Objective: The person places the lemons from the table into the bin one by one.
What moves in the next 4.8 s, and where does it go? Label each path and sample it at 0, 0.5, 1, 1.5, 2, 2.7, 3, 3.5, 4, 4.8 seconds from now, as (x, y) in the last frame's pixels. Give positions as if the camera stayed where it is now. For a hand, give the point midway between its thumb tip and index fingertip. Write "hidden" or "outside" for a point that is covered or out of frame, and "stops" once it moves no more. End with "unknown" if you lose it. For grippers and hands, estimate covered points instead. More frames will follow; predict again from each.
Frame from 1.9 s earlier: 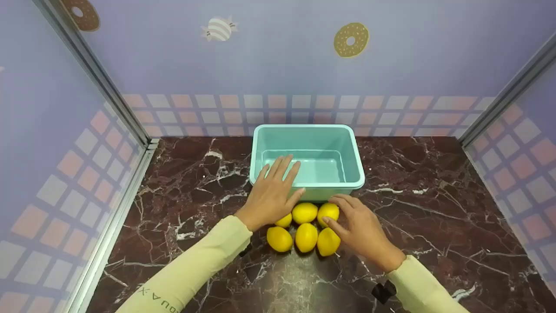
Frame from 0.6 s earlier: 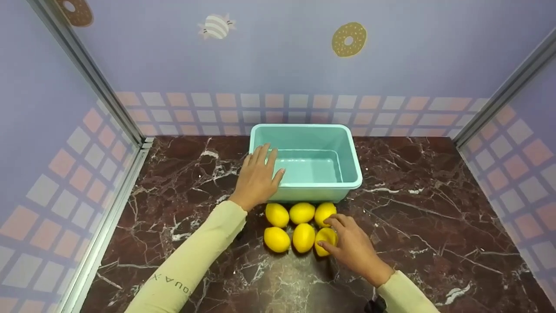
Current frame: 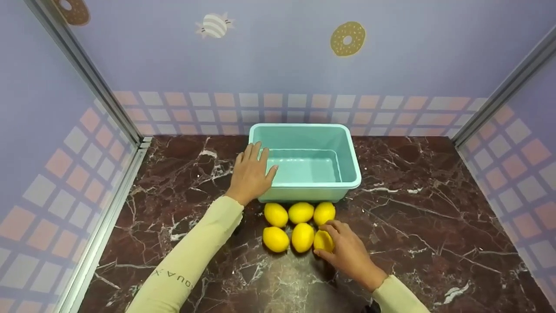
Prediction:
left hand: (269, 153) (264, 151) (264, 153) (264, 164) stops

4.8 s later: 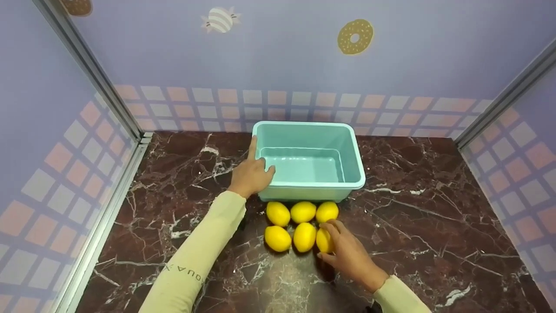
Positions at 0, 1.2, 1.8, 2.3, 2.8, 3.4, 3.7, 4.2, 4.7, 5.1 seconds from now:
yellow lemon: (326, 240) (324, 237) (323, 236) (321, 234) (321, 232) (320, 230) (320, 229) stops
right hand: (317, 236) (314, 233) (312, 231) (311, 229) (312, 228) (312, 226) (312, 225) stops

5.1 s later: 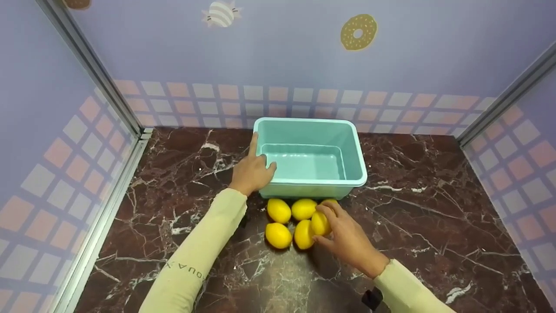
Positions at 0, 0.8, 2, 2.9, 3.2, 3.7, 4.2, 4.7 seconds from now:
yellow lemon: (321, 223) (321, 218) (324, 206) (324, 198) (323, 196) (323, 192) (325, 188) (326, 185)
right hand: (312, 219) (311, 213) (314, 201) (314, 195) (314, 192) (313, 188) (315, 183) (315, 180)

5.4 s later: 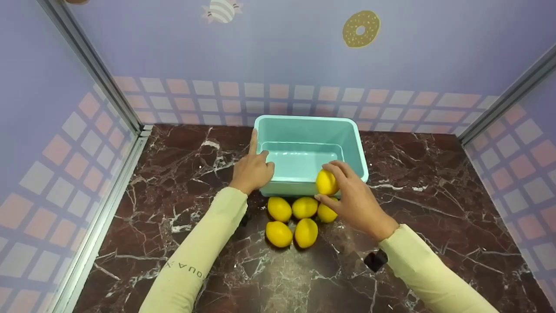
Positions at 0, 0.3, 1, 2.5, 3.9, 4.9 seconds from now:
yellow lemon: (327, 182) (327, 180) (326, 177) (320, 168) (318, 163) (316, 159)
right hand: (316, 177) (317, 176) (316, 173) (309, 164) (307, 160) (306, 155)

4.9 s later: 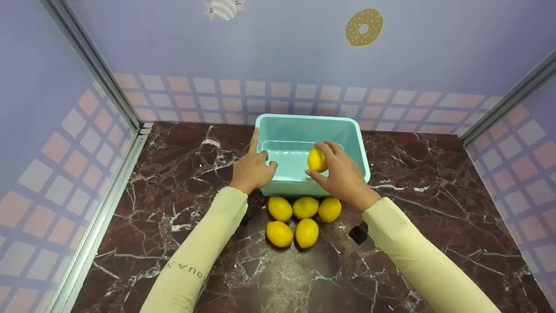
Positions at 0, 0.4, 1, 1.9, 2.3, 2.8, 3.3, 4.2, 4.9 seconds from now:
yellow lemon: (318, 159) (317, 157) (315, 156) (312, 152) (314, 150) (317, 149) (319, 146) (315, 139) (304, 143)
right hand: (308, 155) (308, 151) (308, 150) (307, 146) (307, 146) (311, 145) (313, 141) (312, 133) (302, 139)

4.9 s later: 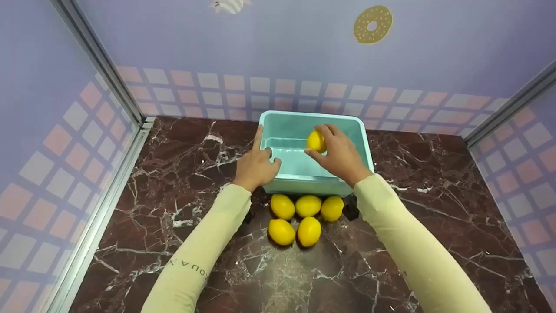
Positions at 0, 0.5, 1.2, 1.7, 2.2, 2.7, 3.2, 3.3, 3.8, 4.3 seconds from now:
yellow lemon: (317, 141) (301, 170) stops
right hand: (307, 137) (307, 135) (313, 134) (317, 135) (316, 137) (319, 140) (321, 142) (322, 142) (322, 147) (323, 151)

